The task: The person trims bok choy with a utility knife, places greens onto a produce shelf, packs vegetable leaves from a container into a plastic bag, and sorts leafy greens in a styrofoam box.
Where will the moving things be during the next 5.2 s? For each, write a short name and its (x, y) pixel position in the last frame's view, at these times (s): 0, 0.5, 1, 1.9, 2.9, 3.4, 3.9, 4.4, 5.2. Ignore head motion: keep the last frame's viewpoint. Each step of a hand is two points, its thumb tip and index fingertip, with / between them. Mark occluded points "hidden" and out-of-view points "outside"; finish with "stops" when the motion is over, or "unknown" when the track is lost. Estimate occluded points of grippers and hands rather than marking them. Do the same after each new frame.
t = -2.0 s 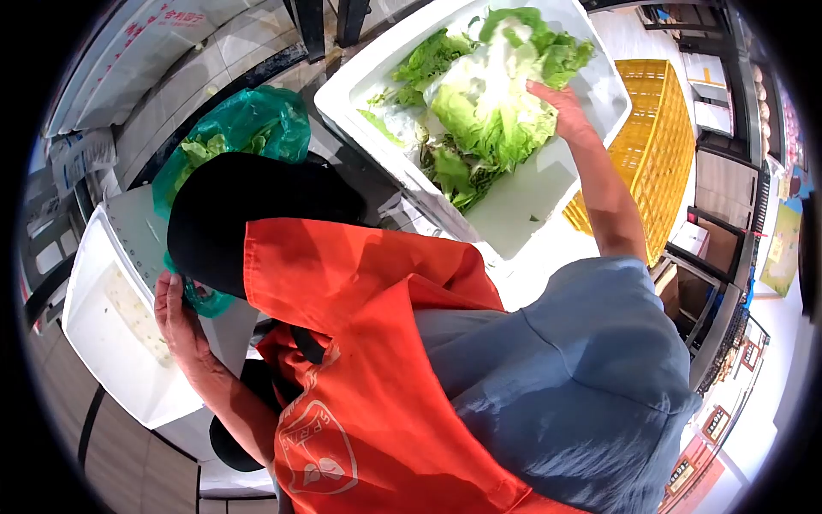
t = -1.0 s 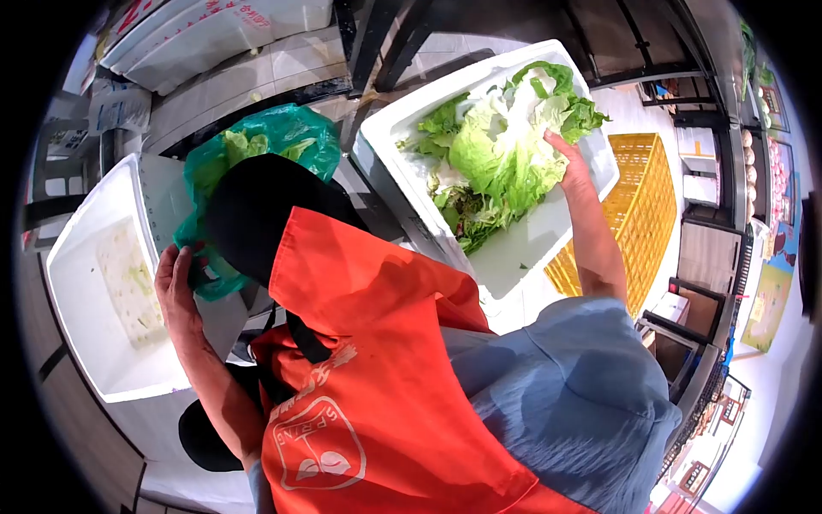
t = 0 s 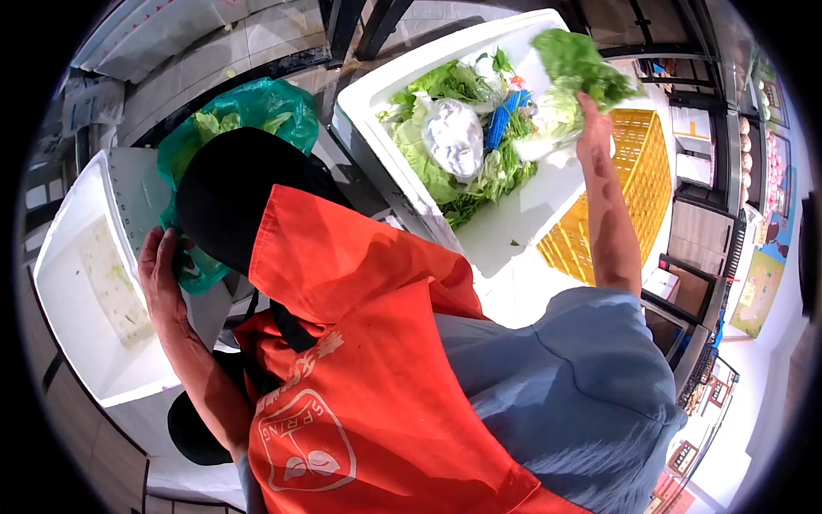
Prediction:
green plastic bag: (234, 120) (171, 212) (143, 244) (233, 126) (246, 121) (244, 123) (246, 122) (245, 123) (237, 124)
bunch of large lettuce leaves: (572, 90) outside (190, 191) (205, 145) stops
crumpled white plastic bag: (452, 137) (452, 137) (446, 141) (436, 147) (534, 121) stops
bunch of pale cabbage and lettuce leaves: (421, 148) (421, 148) (421, 148) (421, 148) (421, 148) (421, 148) (444, 116) (407, 133) (497, 151)
left hand: (169, 231)/(174, 226) (130, 249)/(131, 235) (93, 294)/(95, 262) (116, 248)/(131, 222) (136, 243)/(150, 215) (149, 234)/(163, 212) (149, 229)/(165, 207) (155, 231)/(168, 211) (138, 233)/(152, 216)
right hand: (579, 95)/(580, 91) (448, 18)/outside (192, 194)/(180, 182) (445, 129)/(457, 113) (456, 127)/(462, 96) (483, 109)/(483, 100) (470, 125)/(474, 122) (404, 172)/(427, 159) (503, 148)/(502, 135)

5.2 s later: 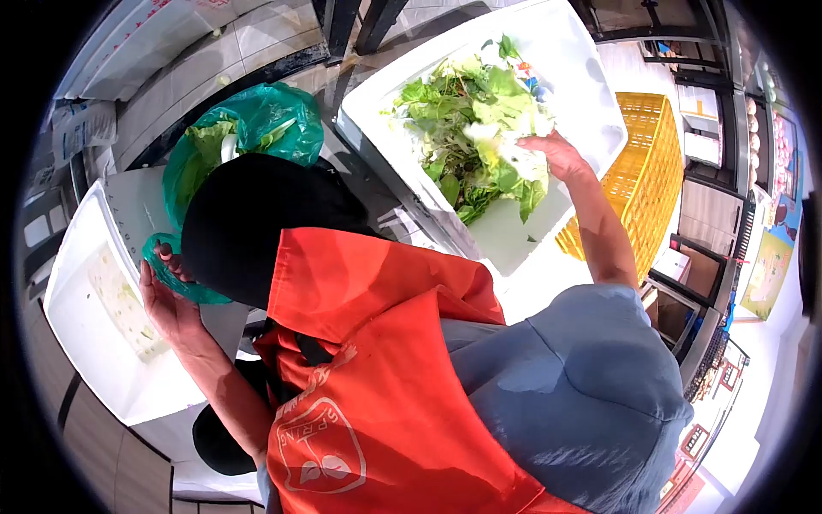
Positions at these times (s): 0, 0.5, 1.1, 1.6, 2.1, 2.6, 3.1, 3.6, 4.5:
green plastic bag: (235, 139) (185, 201) (141, 290) (206, 175) (243, 146) (255, 135) stops
bunch of pale cabbage and lettuce leaves: (511, 148) (335, 94) (204, 222) (208, 157) stops
handful of mixed green leaves: hidden hidden hidden hidden hidden (438, 156) (411, 108) (445, 176) hidden
left hand: (146, 265)/(157, 246) (133, 300)/(141, 280) (107, 357)/(106, 323) (119, 340)/(124, 305) (129, 299)/(140, 271) (135, 274)/(150, 247) (143, 267)/(157, 245) (146, 269)/(157, 249) (153, 263)/(169, 244)
right hand: (518, 144)/(515, 129) (413, 125)/(391, 58) (209, 207)/(202, 202) (292, 122)/(289, 120) (455, 199)/(468, 202) (438, 155)/(440, 152) (414, 130)/(423, 119) (447, 175)/(451, 178) (485, 183)/(481, 175)

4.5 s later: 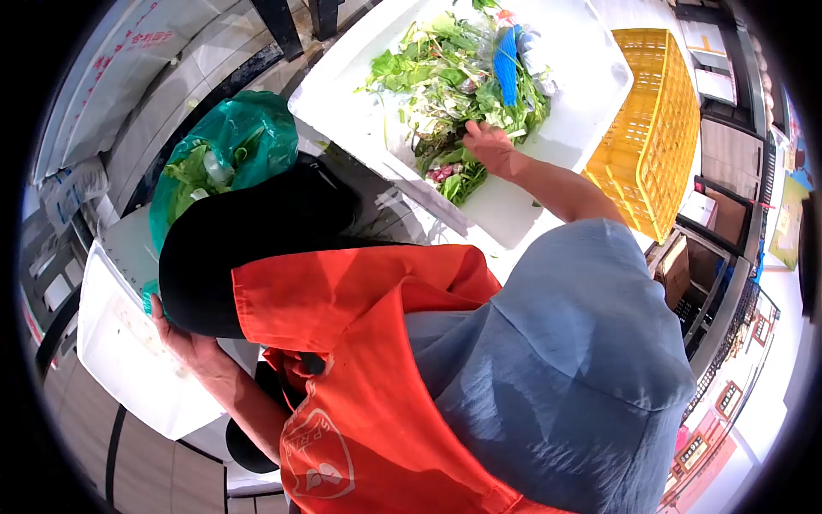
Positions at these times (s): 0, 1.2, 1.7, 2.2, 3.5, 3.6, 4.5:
green plastic bag: (218, 157) (216, 160) (216, 159) (212, 167) (178, 214) (168, 250) (172, 235)
handful of mixed green leaves: hidden (489, 129) (503, 143) (493, 146) (400, 55) (315, 81) (186, 208)
left hand: (154, 303)/(165, 282) (160, 303)/(166, 287) (168, 299)/(175, 282) (166, 305)/(174, 285) (145, 329)/(146, 302) (143, 333)/(143, 305) (140, 356)/(137, 316)
right hand: (480, 146)/(474, 139) (517, 128)/(497, 101) (511, 121)/(507, 119) (507, 122)/(506, 121) (371, 36)/(379, 4) (261, 78)/(255, 47) (199, 202)/(169, 194)

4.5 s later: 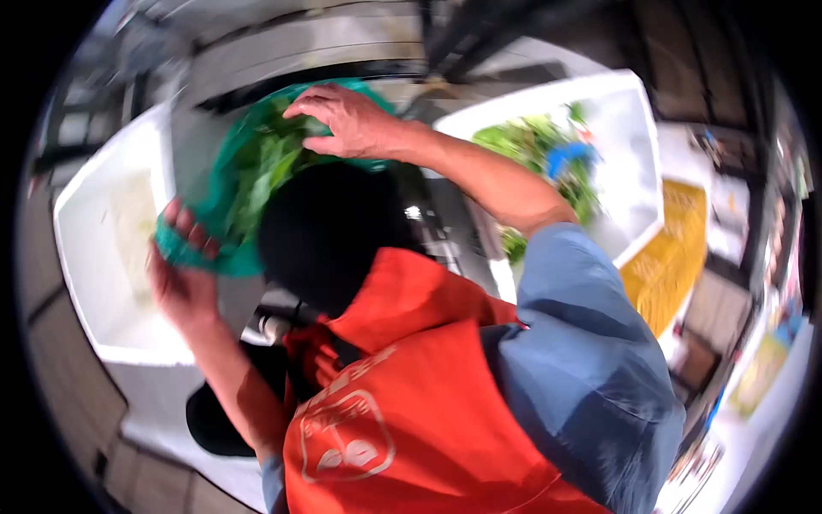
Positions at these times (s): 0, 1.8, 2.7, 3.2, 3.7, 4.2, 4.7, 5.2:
green plastic bag: (270, 154) (333, 122) (328, 122) (238, 222) (266, 161) (348, 118) (336, 121) (339, 123)
bok choy leaves: hidden (525, 171) (587, 173) (190, 130) (263, 169) (293, 131) stops
blue foam net: (568, 157) (568, 157) (568, 157) (568, 157) (568, 157) (568, 157) (584, 141) (580, 151)
clear plastic bag: hidden hidden hidden hidden hidden hidden (523, 149) (529, 188)
left hand: (151, 245)/(174, 203) (200, 216)/(219, 196) (201, 209)/(219, 191) (158, 238)/(179, 212) (148, 261)/(168, 220) (201, 210)/(226, 187) (202, 207)/(224, 187) (205, 204)/(226, 187)
right hand: (316, 146)/(294, 117) (539, 237)/(546, 226) (581, 193)/(582, 189) (304, 124)/(304, 106) (304, 175)/(296, 172) (505, 145)/(512, 129) (544, 172)/(547, 154) (549, 217)/(552, 209)

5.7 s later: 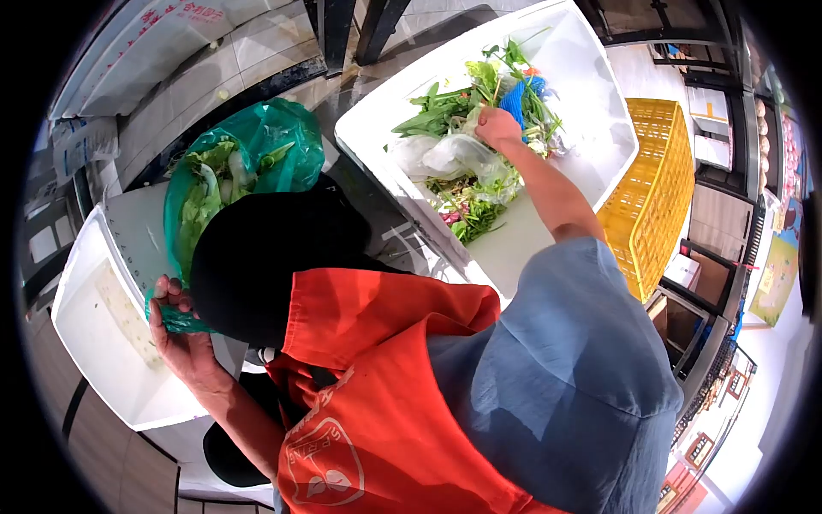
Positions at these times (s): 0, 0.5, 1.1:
small pale cabbage piece: (475, 120) (478, 104) (570, 88)
left hand: (152, 302)/(163, 280) (149, 298)/(160, 276) (138, 312)/(147, 286)
right hand: (477, 129)/(483, 123) (478, 115)/(490, 107) (586, 87)/(583, 83)

